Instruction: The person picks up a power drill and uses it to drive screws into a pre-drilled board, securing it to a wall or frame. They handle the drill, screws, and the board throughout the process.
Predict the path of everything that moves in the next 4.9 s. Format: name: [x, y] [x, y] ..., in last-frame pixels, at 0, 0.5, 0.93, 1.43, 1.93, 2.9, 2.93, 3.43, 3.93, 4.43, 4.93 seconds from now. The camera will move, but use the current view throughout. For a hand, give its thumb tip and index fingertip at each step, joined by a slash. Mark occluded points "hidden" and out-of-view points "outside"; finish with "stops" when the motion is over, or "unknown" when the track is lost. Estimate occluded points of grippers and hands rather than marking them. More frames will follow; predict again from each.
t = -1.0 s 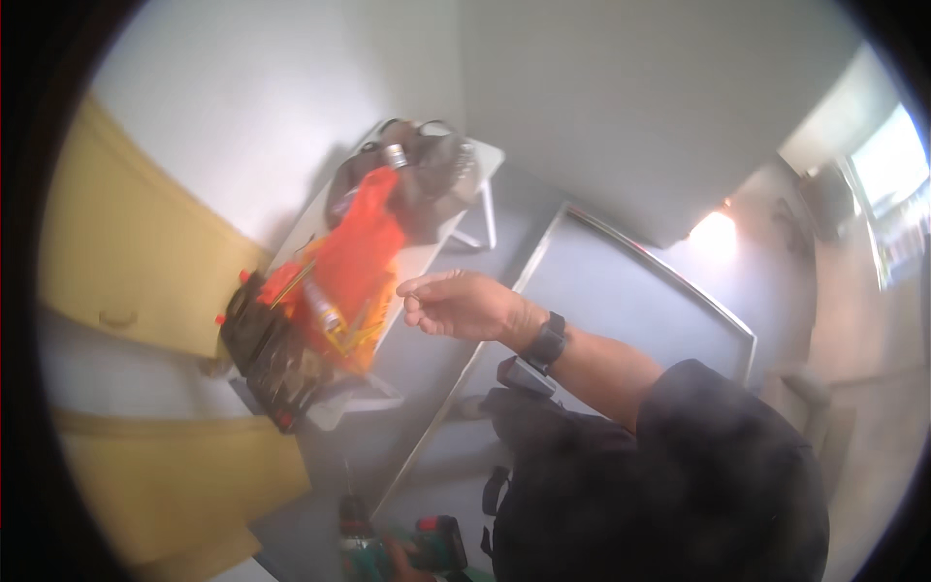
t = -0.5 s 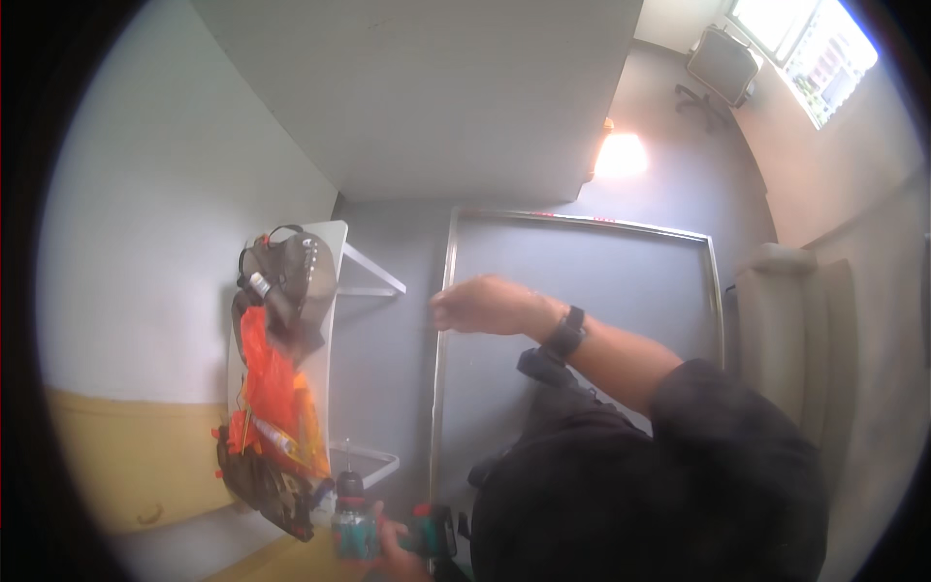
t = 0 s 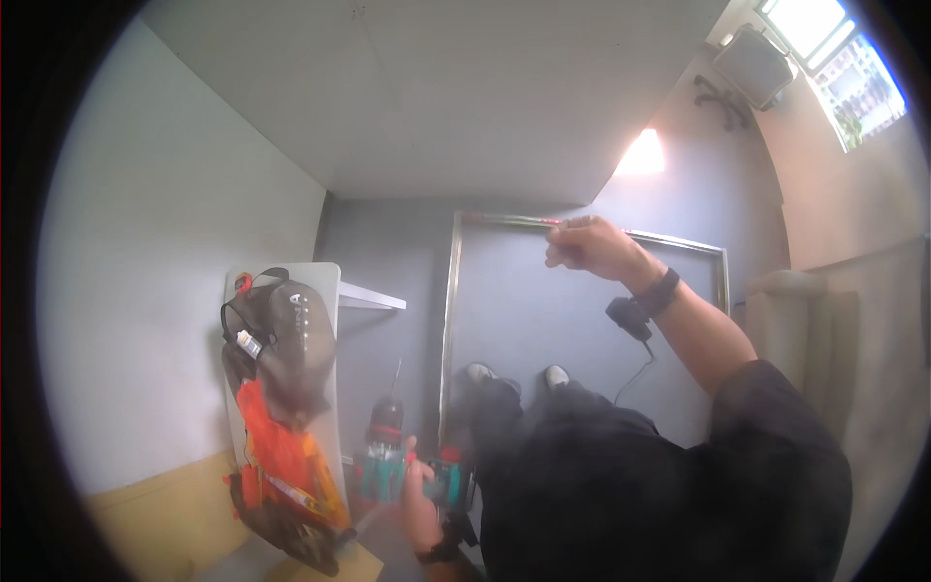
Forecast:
teal cordless power drill: [396, 470] [324, 250] [334, 186] [379, 217] [397, 222] [341, 195] [327, 193] [360, 213] [401, 225] [422, 221] [423, 221]
large rectangular metal frame: [585, 378] [585, 378] [585, 378] [585, 378] [585, 378] [585, 378] [585, 378] [499, 257] [475, 245] [466, 238] [466, 237]
small screws: [550, 260] [470, 209] [463, 207] hidden hidden [512, 262] stops
left hand: [409, 467]/[400, 453] [346, 246]/[345, 240] [349, 180]/[344, 179] [387, 212]/[385, 213] [403, 216]/[400, 217] [340, 189]/[339, 190] [332, 185]/[331, 188] [363, 215]/[362, 211] [402, 228]/[402, 220] [420, 226]/[425, 219] [421, 227]/[428, 219]
right hand: [555, 235]/[551, 243] [467, 191]/[467, 194] [460, 197]/[461, 199] [507, 241]/[511, 242] [515, 266]/[515, 266] [456, 210]/[464, 213] [449, 212]/[458, 214] [465, 230]/[483, 219] [463, 227]/[476, 218] stops

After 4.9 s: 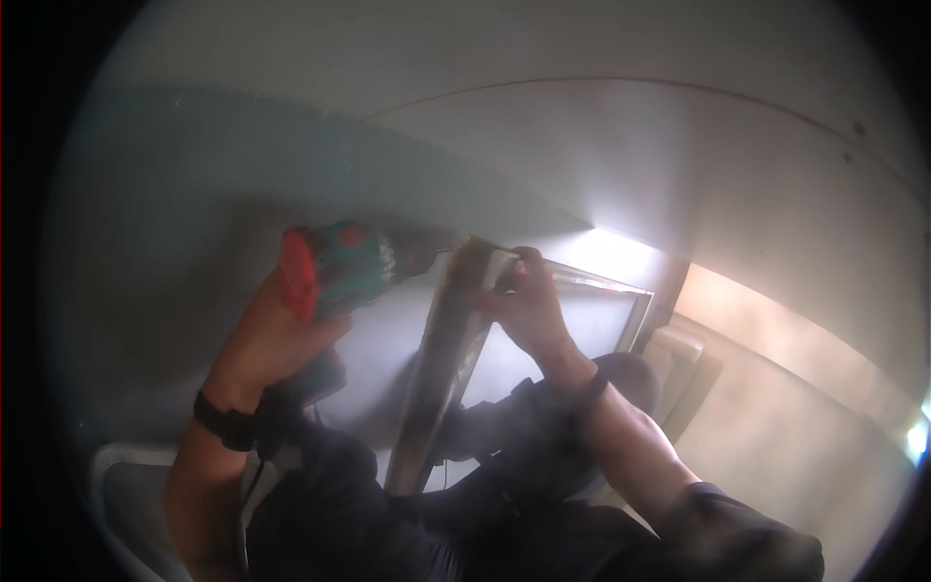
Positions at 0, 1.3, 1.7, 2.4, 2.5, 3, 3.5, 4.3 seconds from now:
teal cordless power drill: [337, 276] [272, 299] [293, 287] [640, 382] [662, 450] [721, 475] [736, 481] [648, 530]
large rectangular metal frame: [516, 386] [460, 382] stops
small screws: [467, 299] [467, 299] hidden hidden hidden hidden hidden outside
left hand: [342, 321]/[351, 262] [291, 318]/[275, 224] [310, 326]/[283, 223] [629, 456]/[620, 421] [652, 473]/[639, 445] [734, 452]/[722, 433] [719, 492]/[714, 479] [649, 532]/[645, 530]
right hand: [473, 295]/[502, 253] [494, 311]/[491, 315] [484, 288]/[476, 288] [583, 374]/[576, 372] [558, 425]/[553, 425] outside [659, 540]/[658, 536] outside

